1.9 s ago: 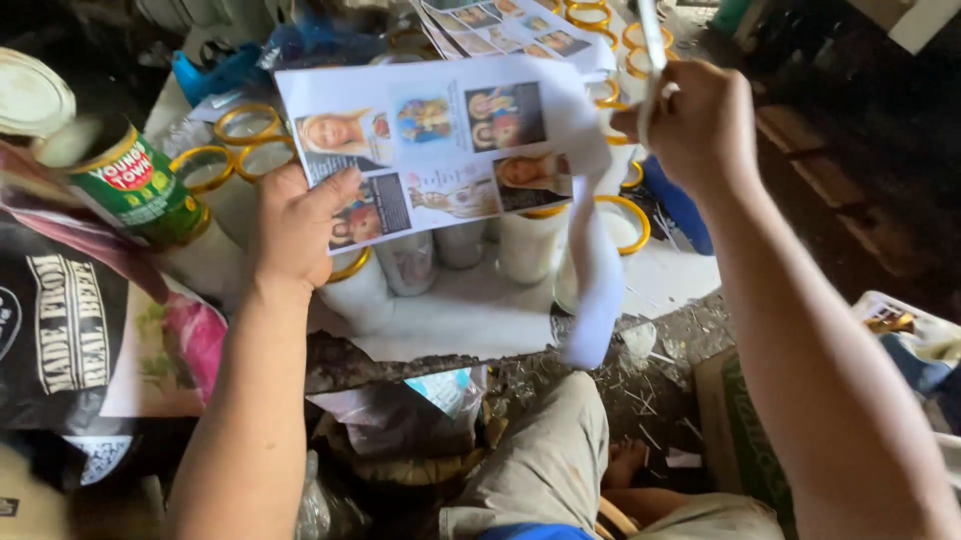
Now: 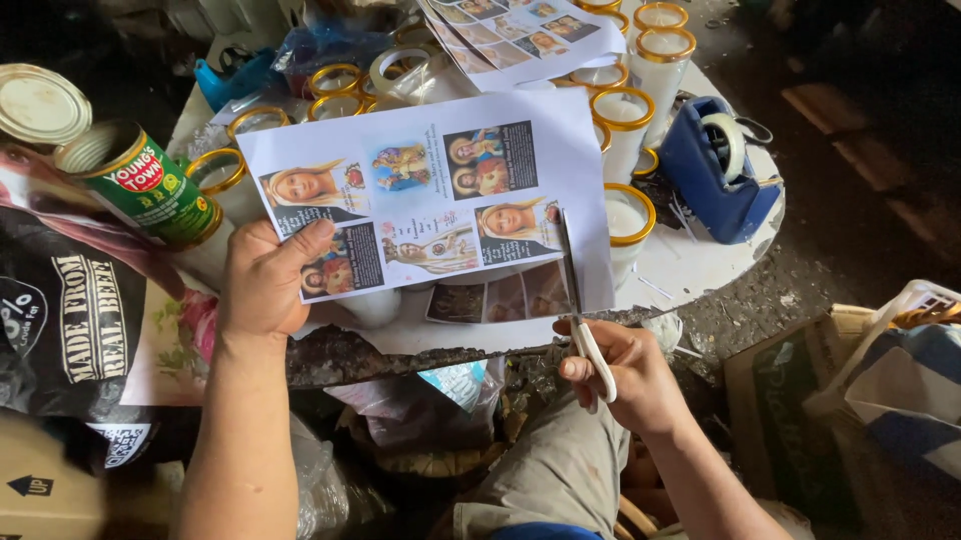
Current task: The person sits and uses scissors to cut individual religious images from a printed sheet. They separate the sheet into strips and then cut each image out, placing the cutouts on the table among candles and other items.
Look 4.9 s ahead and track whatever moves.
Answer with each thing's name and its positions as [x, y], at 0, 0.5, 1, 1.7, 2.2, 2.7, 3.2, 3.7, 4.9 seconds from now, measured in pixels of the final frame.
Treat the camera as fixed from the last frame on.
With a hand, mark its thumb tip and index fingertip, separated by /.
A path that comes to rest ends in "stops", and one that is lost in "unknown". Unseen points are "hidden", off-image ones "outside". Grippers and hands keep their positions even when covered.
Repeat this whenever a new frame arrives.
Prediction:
white-handled scissors: [578, 322] [584, 327] [600, 328] [603, 329] [595, 324] [584, 314] [508, 208] [540, 168] [557, 378]
printed sheet of religious images: [428, 199] [432, 204] [453, 223] [456, 224] [442, 228] [395, 211] [408, 205] [472, 222] [484, 219]
curled paper strip of pictures: [495, 297] [498, 301] [533, 306] [560, 305] [513, 312] [489, 291] hidden hidden hidden
left hand: [328, 220]/[334, 193] [335, 230]/[343, 203] [352, 246]/[364, 220] [355, 252]/[367, 223] [340, 255]/[352, 227] [304, 244]/[301, 221] [383, 291]/[379, 280] [434, 300]/[441, 310] [467, 312]/[482, 315]
right hand: [557, 366]/[559, 367] [563, 371]/[564, 362] [584, 377]/[571, 356] [585, 381]/[573, 352] [585, 382]/[568, 343] [567, 369]/[559, 341] [454, 250]/[477, 236] [511, 232]/[531, 199] [543, 434]/[542, 394]

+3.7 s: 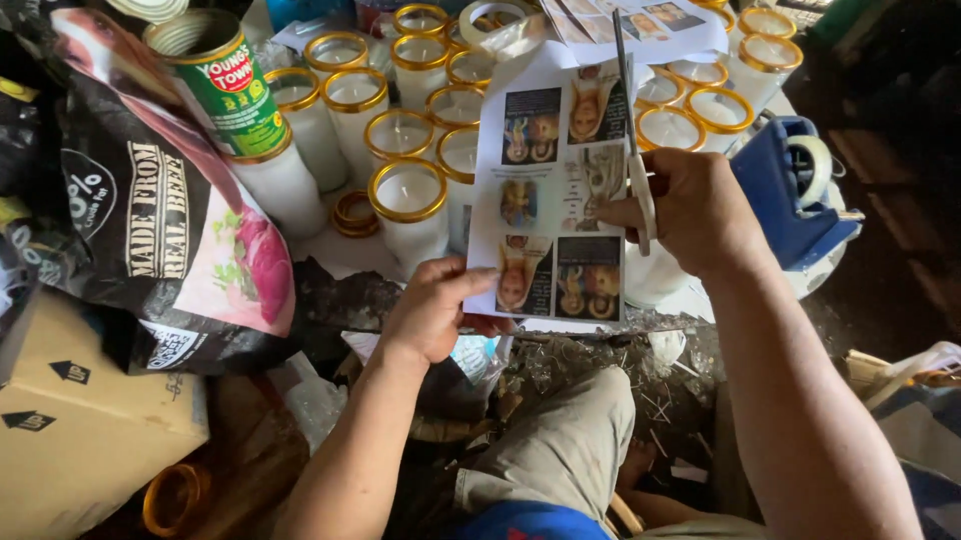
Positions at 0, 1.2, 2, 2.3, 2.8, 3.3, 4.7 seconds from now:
white-handled scissors: [635, 153] [600, 367] [598, 372] [599, 366] [597, 359] [599, 371] [607, 355]
printed sheet of religious images: [553, 195] [562, 194] [565, 199] [571, 211] [573, 227] [568, 242] [558, 290]
left hand: [499, 266]/[501, 277] [526, 285]/[537, 291] [528, 288]/[541, 291] [533, 302]/[544, 312] [538, 321]/[545, 339] [529, 282]/[537, 283] [547, 293]/[554, 284]
right hand: [589, 213]/[614, 183] [583, 418]/[577, 380] [578, 421]/[576, 388] [579, 413]/[576, 376] [576, 403]/[591, 409] [574, 412]/[599, 423] [585, 387]/[569, 357]

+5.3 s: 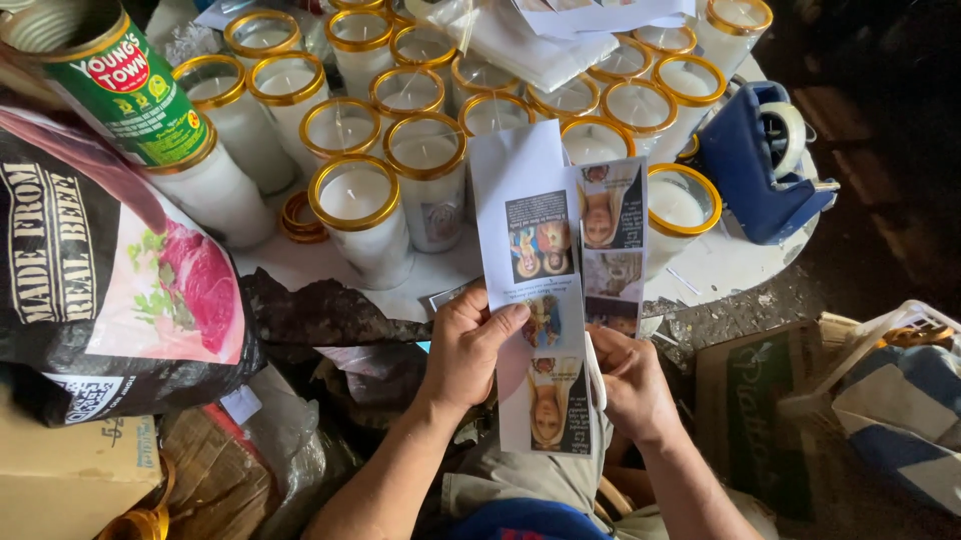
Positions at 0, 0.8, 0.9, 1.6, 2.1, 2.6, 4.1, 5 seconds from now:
white-handled scissors: [590, 345] [584, 328] [582, 326] [578, 293] [580, 282] [586, 276] [779, 209] [597, 348]
printed sheet of religious images: [538, 300] [532, 303] [531, 301] [531, 309] [507, 301] [519, 305] [498, 335] [447, 358]
narrow three-picture paper strip: [611, 262] [605, 259] [600, 257] [603, 258] [581, 323] [586, 344] [723, 220] [678, 283]
left hand: [525, 307]/[535, 288] [521, 309]/[532, 294] [520, 307]/[530, 292] [533, 306]/[535, 307] [504, 306]/[506, 303] [565, 362]/[548, 368] [489, 349]/[496, 332] [457, 363]/[440, 351]
right hand: [563, 372]/[548, 339] [556, 358]/[547, 338] [554, 355]/[544, 329] [537, 320]/[544, 308] [537, 322]/[548, 293] [551, 316]/[556, 283] [725, 236]/[758, 230] [611, 408]/[595, 377]

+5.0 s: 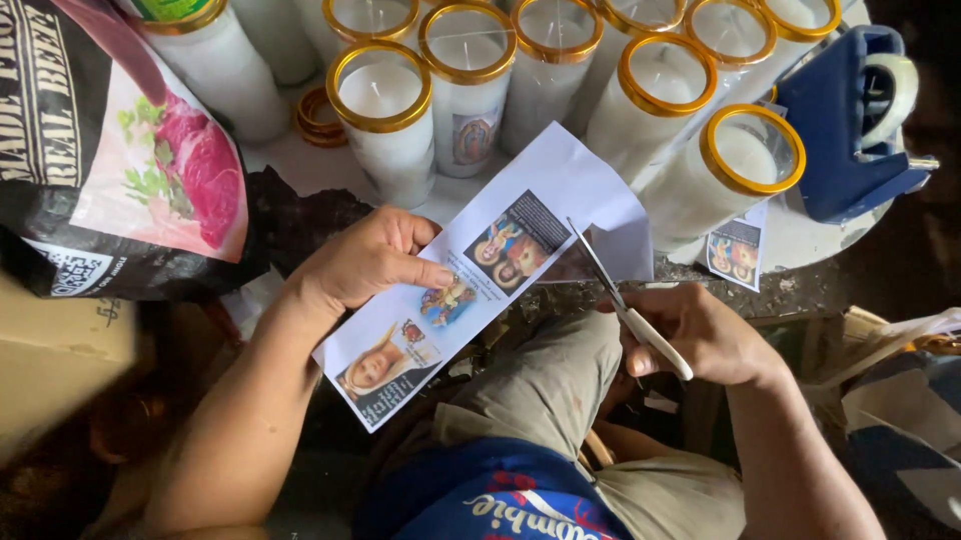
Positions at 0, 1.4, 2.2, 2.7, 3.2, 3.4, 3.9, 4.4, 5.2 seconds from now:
white-handled scissors: [620, 306] [602, 274] [581, 259] [574, 254] [562, 248] [559, 246] [559, 239] [560, 235] [732, 336]
printed sheet of religious images: [458, 293] [441, 279] [434, 275] [431, 274] [424, 278] [424, 280] [467, 376] [527, 344] outside
curled paper strip of pictures: hidden hidden [545, 309] [529, 328] [518, 319] [525, 329] hidden hidden [458, 52]
small white paper scrap: hidden hidden hidden hidden [528, 175] [528, 177] [502, 191] [508, 187] hidden
left hand: [468, 299]/[452, 283] [450, 280]/[455, 263] [450, 281]/[453, 264] [445, 280]/[450, 265] [438, 284]/[444, 269] [437, 287]/[446, 271] [485, 366]/[465, 358] [543, 333]/[540, 334] outside
right hand: [624, 371]/[610, 336] [603, 335]/[592, 305] [579, 315]/[569, 284] [576, 313]/[564, 277] [569, 311]/[552, 272] [564, 307]/[546, 267] [558, 295]/[548, 263] [566, 270]/[555, 251] [689, 383]/[703, 327]

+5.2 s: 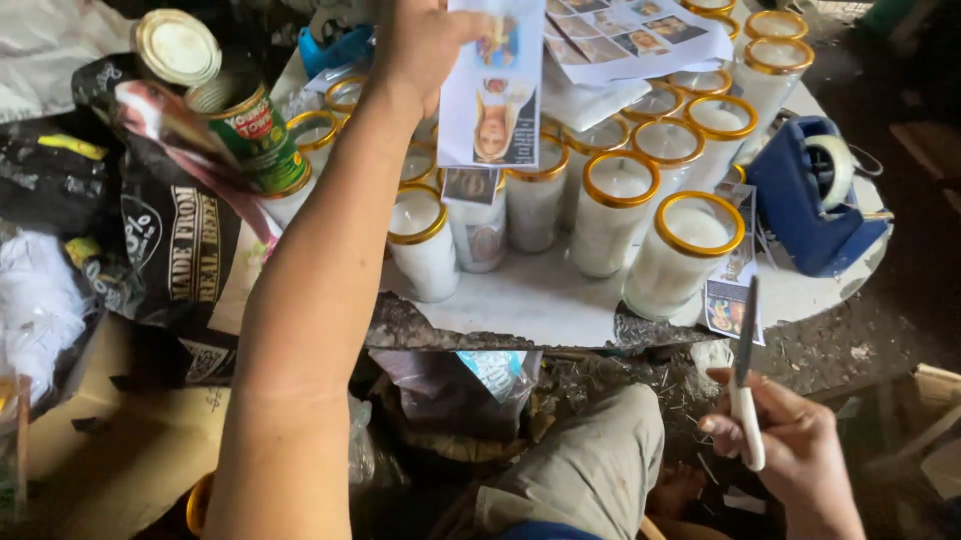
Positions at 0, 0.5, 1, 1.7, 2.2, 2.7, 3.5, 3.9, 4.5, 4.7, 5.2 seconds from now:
white-handled scissors: [742, 381] [772, 389] [746, 325] [736, 402] [672, 473] [617, 482] [616, 475] [616, 472] [668, 447] [682, 412] [656, 407]
printed sheet of religious images: [493, 45] [509, 102] [589, 432] [591, 353] [543, 322] [549, 328] [548, 334] [552, 341] [542, 348] [556, 359] [496, 342]
curled paper strip of pictures: [470, 180] [457, 187] [440, 195] stops
left hand: [494, 34]/[479, 3] [510, 108]/[504, 107] [603, 417]/[610, 415] [607, 393]/[605, 384] [582, 378]/[579, 382] [583, 385]/[580, 387] [583, 394]/[580, 390] [584, 401]/[582, 398] [594, 403]/[589, 400] [607, 403]/[602, 399] [485, 354]/[488, 353]
right hand: [710, 430]/[715, 376] [730, 427]/[742, 376] [717, 397]/[717, 334] [668, 402]/[708, 390] [642, 512]/[649, 489] [599, 536]/[599, 509] [596, 527]/[599, 492] [596, 521]/[598, 485] [616, 496]/[632, 468] [613, 433]/[641, 411] [609, 446]/[627, 413]

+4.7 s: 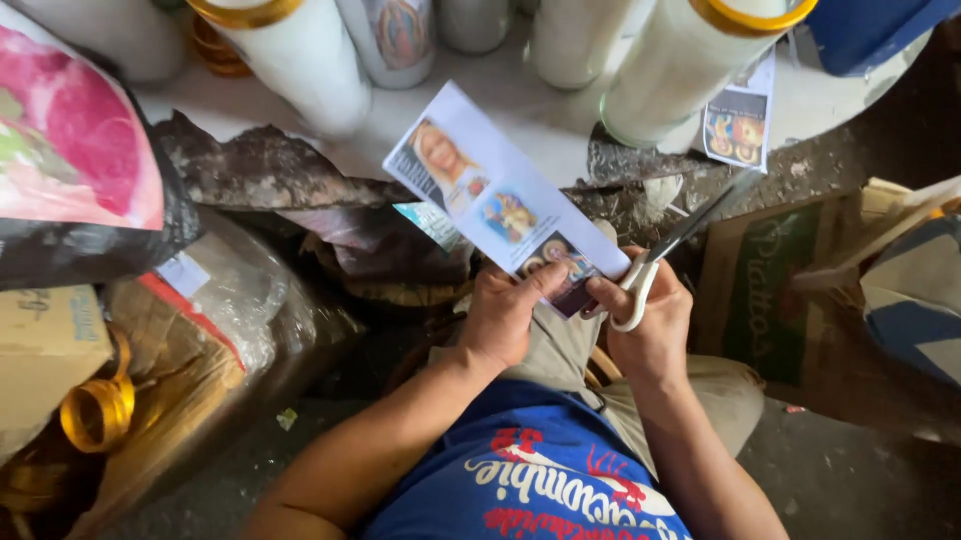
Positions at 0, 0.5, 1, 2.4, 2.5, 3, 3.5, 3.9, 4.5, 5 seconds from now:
white-handled scissors: [652, 258] [623, 254] [519, 297] [517, 271] [517, 270] [514, 258] [519, 252] [547, 203] [499, 270] [509, 253]
printed sheet of religious images: [508, 207] [428, 191] [439, 190] [446, 182] [446, 183] [450, 182] [416, 193] [357, 190] [373, 209] [402, 218]
left hand: [570, 258]/[563, 252] [415, 209]/[419, 207] [423, 205]/[435, 221] [428, 202]/[434, 219] [428, 201]/[433, 220] [431, 202]/[440, 217] [426, 201]/[435, 217] [377, 194]/[388, 215] [390, 219]/[393, 224] [427, 229]/[432, 242]
right hand: [573, 287]/[604, 259] [568, 301]/[588, 262] [505, 351]/[501, 314] [496, 321]/[504, 320] [496, 320]/[508, 323] [493, 307]/[509, 315] [508, 305]/[510, 293] [534, 259]/[541, 262] [476, 334]/[475, 293] [475, 315]/[489, 308]

